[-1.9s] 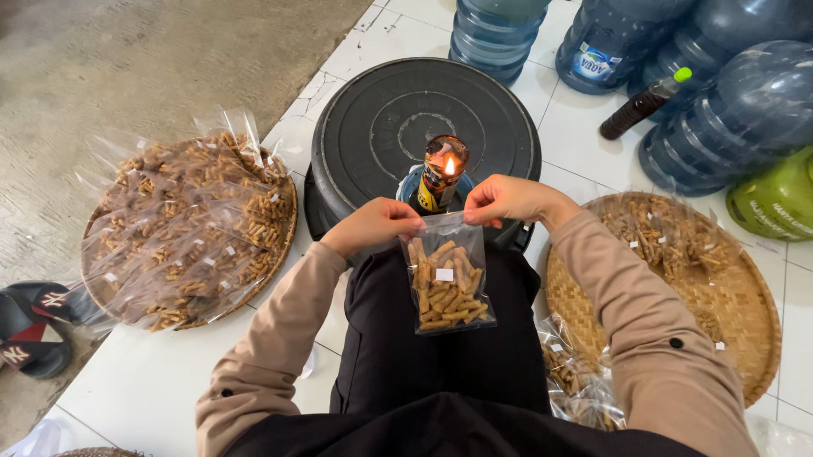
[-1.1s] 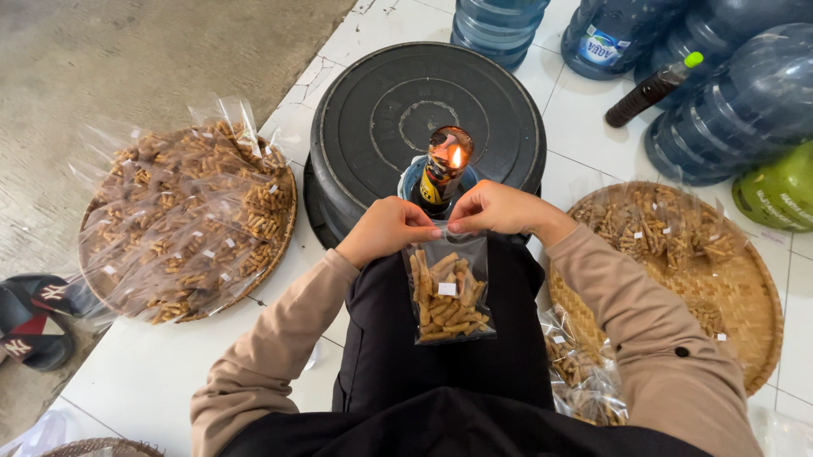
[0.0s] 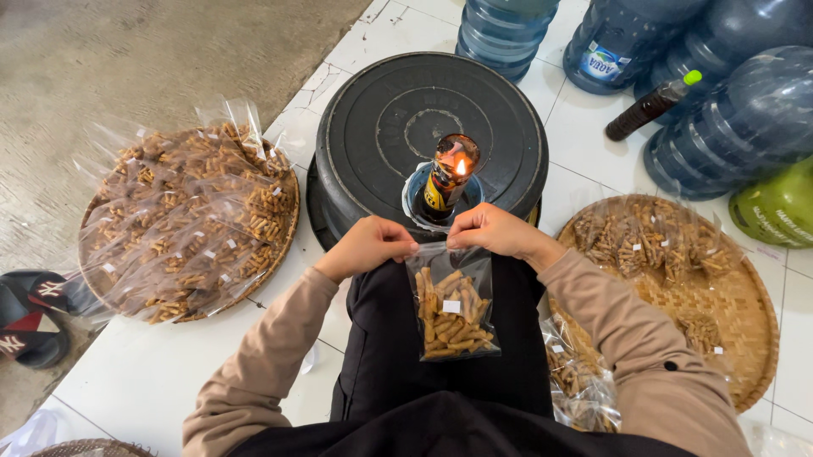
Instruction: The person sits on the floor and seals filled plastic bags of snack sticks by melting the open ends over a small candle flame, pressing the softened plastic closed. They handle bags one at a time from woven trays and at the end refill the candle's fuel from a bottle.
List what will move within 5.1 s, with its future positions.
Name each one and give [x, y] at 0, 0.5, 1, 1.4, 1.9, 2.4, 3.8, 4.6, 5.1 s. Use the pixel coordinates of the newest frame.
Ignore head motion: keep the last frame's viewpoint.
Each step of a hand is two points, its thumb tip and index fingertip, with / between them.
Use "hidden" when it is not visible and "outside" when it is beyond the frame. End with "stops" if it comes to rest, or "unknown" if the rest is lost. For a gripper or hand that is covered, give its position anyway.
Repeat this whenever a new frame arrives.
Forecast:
clear plastic bag of snack sticks: [453, 305] [451, 303] [451, 304] [459, 299] [462, 295] [458, 286] [458, 254] stops
left hand: [414, 248]/[411, 254] [442, 251]/[439, 258] [419, 252]/[414, 259] [458, 253]/[447, 247] [460, 249]/[456, 253] [449, 237]/[446, 245] [439, 198]/[444, 207] [436, 208]/[437, 211] [436, 207]/[437, 207]
right hand: [452, 243]/[450, 248] [447, 248]/[446, 251] [469, 246]/[469, 249] [462, 246]/[463, 244] [484, 238]/[485, 242] [480, 248]/[471, 219] [468, 186]/[462, 191] [469, 199]/[468, 207] [475, 197]/[472, 203]

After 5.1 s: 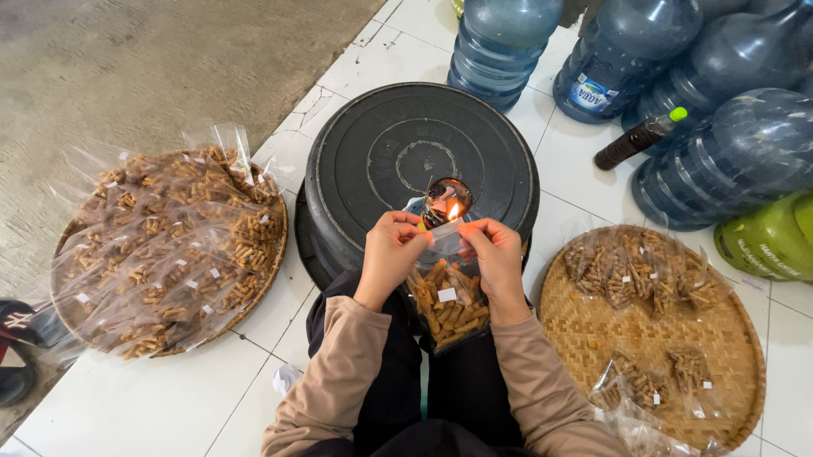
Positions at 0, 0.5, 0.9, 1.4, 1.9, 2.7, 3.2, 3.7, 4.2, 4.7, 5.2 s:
clear plastic bag of snack sticks: [448, 289] [451, 286] [456, 283] [461, 281] [467, 280] [474, 278] [480, 279] [486, 279] stops
left hand: [427, 236]/[428, 236] [425, 233]/[423, 234] [426, 230]/[424, 232] [429, 231]/[425, 231] [429, 231]/[425, 229] [431, 230]/[433, 233] [435, 231]/[440, 234] [443, 231]/[445, 235] [453, 229]/[453, 235] stops
right hand: [466, 226]/[463, 232] [471, 222]/[469, 226] [478, 219]/[475, 224] [488, 217]/[485, 223] [495, 216]/[492, 221] [504, 217]/[502, 221] [512, 217]/[508, 220] [522, 218]/[519, 221] [531, 220]/[526, 223] [535, 221]/[532, 223] [529, 219]/[526, 222]

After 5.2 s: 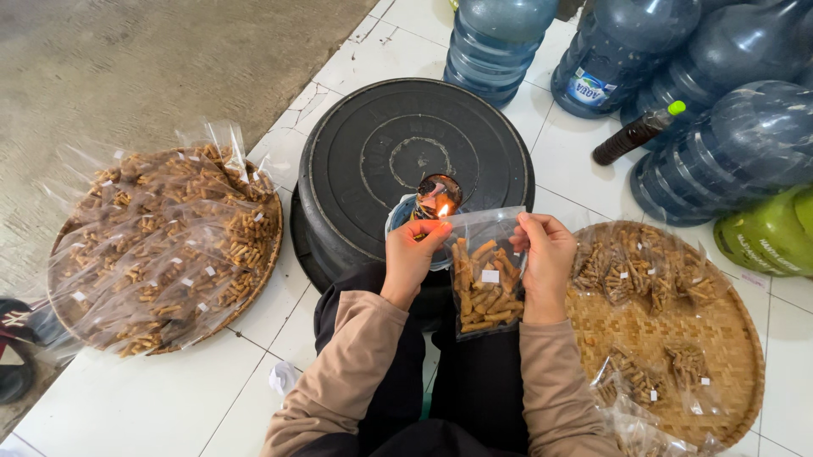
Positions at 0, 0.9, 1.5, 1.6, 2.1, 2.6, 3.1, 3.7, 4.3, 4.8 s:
clear plastic bag of snack sticks: [486, 274] [471, 271] [457, 272] [453, 272] [440, 274] [439, 278] [443, 275] [454, 265] [467, 262] [483, 262]
left hand: [447, 226]/[447, 230] [425, 226]/[428, 228] [407, 230]/[407, 231] [403, 230]/[403, 232] [388, 235]/[388, 238] [382, 246]/[382, 252] [388, 238]/[388, 243] [404, 222]/[403, 230] [421, 217]/[420, 222] [439, 212]/[439, 219]
right hand: [525, 215]/[522, 218] [503, 211]/[501, 214] [485, 210]/[482, 214] [481, 209]/[478, 213] [463, 210]/[459, 212] [453, 212]/[450, 219] [460, 208]/[458, 214] [478, 201]/[477, 206] [497, 200]/[495, 206] [518, 203]/[515, 207]

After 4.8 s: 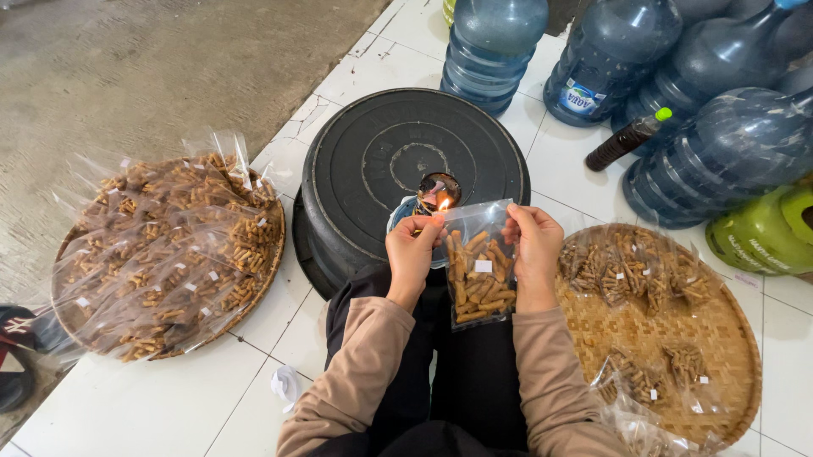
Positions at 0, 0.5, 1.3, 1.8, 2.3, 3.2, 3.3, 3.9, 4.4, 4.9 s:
clear plastic bag of snack sticks: [481, 265] [493, 264] [519, 291] [502, 291] [497, 287] [492, 296] [485, 294] [568, 404] hidden hidden
left hand: [438, 217]/[438, 223] [455, 217]/[456, 226] [478, 281]/[471, 284] [477, 277]/[467, 278] [476, 274]/[469, 279] [455, 281]/[446, 284] [447, 278]/[437, 279] [459, 322]/[461, 306] [461, 342]/[460, 328] [454, 353]/[454, 336]
right hand: [514, 207]/[512, 211] [532, 209]/[530, 213] [583, 255]/[583, 257] [489, 294]/[483, 277] [486, 282]/[485, 248] [555, 280]/[559, 274] [581, 278]/[584, 272] [598, 377]/[584, 379] [555, 269]/[573, 261] [543, 231]/[562, 219]

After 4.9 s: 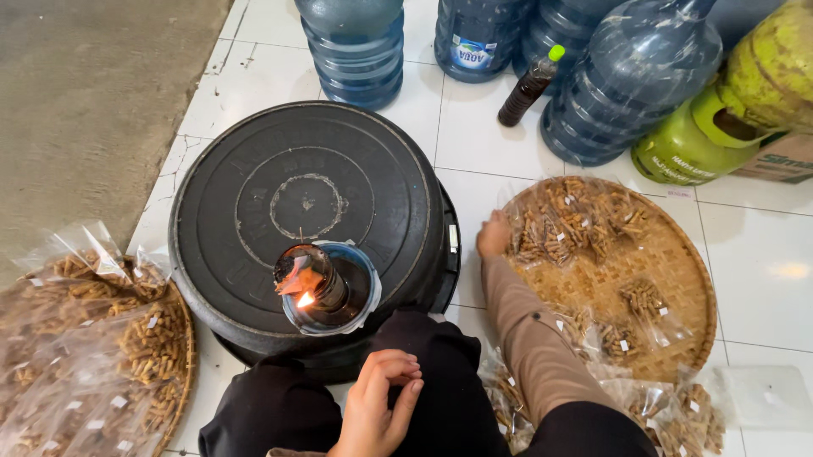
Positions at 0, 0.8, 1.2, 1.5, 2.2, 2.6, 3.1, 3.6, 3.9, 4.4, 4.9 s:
clear plastic bag of snack sticks: [508, 228] outside outside [366, 440] outside outside outside outside [351, 451] outside outside
left hand: [417, 381]/[410, 367] [444, 328]/[397, 257] [434, 315]/[398, 267] [342, 305]/[361, 255] [376, 303]/[361, 291] [360, 316]/[352, 309] [342, 334]/[339, 322] [343, 328]/[338, 316] [343, 302]/[349, 293] [361, 311]/[359, 305] [361, 315]/[360, 312]
right hand: [479, 203]/[493, 183] [503, 264]/[514, 255] [466, 258]/[399, 247] [430, 303]/[381, 262] [414, 297]/[406, 276] [434, 284]/[442, 275] [420, 311]/[409, 284] [405, 289]/[405, 280] [399, 271]/[391, 269] [398, 300]/[388, 293] [375, 306]/[381, 308]

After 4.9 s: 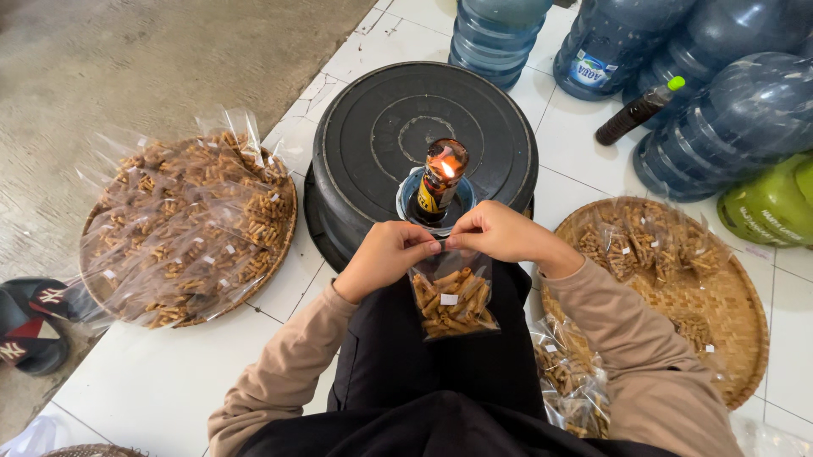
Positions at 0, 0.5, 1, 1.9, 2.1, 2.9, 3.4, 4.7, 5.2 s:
clear plastic bag of snack sticks: [453, 293] [458, 295] [458, 296] [455, 310] [456, 309] [458, 306] [455, 299] [471, 267] [457, 265]
left hand: [438, 246]/[434, 247] [443, 246]/[442, 248] [443, 250]/[440, 255] [425, 281]/[427, 258] [444, 286]/[443, 281] [412, 264]/[414, 260] [449, 263]/[443, 268] [445, 215]/[442, 221] [431, 209]/[433, 218]
right hand: [450, 244]/[451, 250] [452, 247]/[457, 253] [451, 248]/[457, 251] [451, 278]/[451, 276] [454, 280]/[451, 278] [467, 268]/[470, 266] [483, 252]/[483, 251] [471, 203]/[463, 204] [462, 200]/[459, 210]

